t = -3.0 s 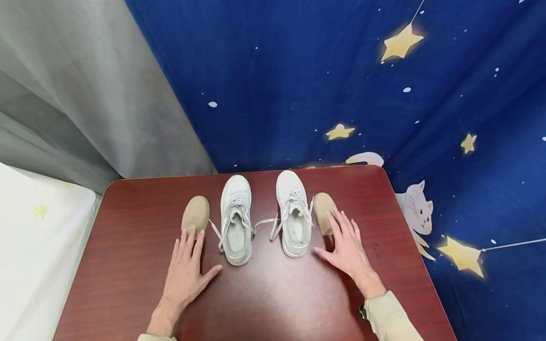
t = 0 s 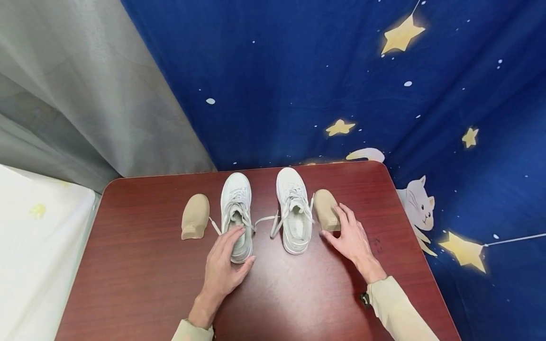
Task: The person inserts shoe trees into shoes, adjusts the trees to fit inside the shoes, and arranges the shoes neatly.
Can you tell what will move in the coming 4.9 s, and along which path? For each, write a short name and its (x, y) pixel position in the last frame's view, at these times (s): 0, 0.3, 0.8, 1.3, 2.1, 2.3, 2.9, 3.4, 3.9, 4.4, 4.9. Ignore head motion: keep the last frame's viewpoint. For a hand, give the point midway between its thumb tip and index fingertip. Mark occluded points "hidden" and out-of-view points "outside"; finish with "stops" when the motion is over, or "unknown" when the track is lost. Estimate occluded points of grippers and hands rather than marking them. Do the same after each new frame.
left hand: (244, 245) (248, 245) (255, 242) (264, 242) (277, 244) (277, 243) (280, 239) (280, 237) (281, 235) stops

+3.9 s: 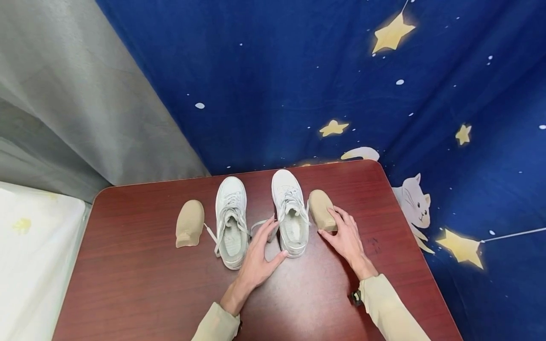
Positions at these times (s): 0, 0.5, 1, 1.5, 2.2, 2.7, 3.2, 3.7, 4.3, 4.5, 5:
beige shoe tree: (322, 210) (323, 209) (323, 210) (322, 211) (324, 212) (325, 215) (329, 217) (330, 218) stops
right hand: (320, 220) (320, 219) (321, 220) (320, 221) (321, 220) (321, 221) (325, 221) (327, 222) (330, 223) stops

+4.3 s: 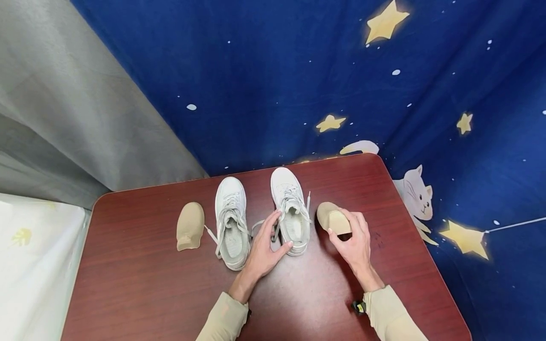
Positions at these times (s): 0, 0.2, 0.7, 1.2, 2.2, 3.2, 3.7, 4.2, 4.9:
beige shoe tree: (333, 218) (333, 218) (333, 219) (334, 218) (330, 221) (320, 228) (312, 231) (312, 232) (308, 232)
right hand: (331, 221) (331, 220) (332, 220) (333, 220) (330, 225) (317, 232) (311, 236) (310, 235) (306, 236)

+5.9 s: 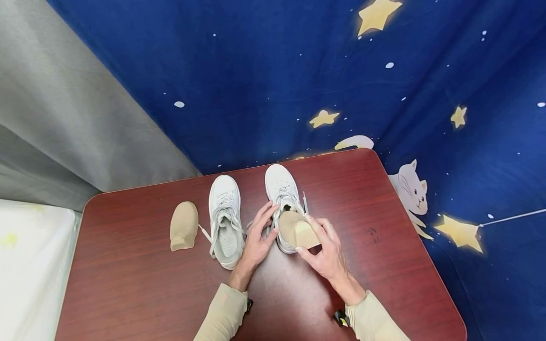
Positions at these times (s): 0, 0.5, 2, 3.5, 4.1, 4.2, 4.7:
right hand: (297, 232) (295, 231) (290, 229) (288, 228) (286, 224) stops

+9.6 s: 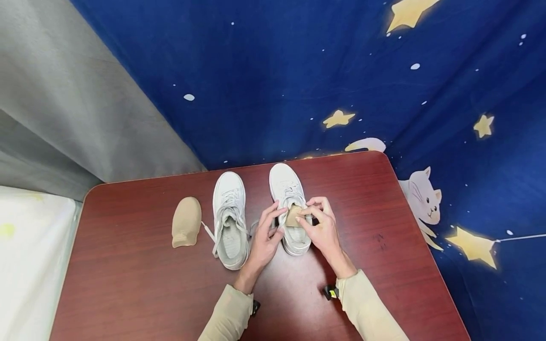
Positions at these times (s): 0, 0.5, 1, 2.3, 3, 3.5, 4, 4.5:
left hand: (279, 221) (280, 221) (280, 221) (281, 222) (281, 225) (276, 223) (274, 224) (267, 226)

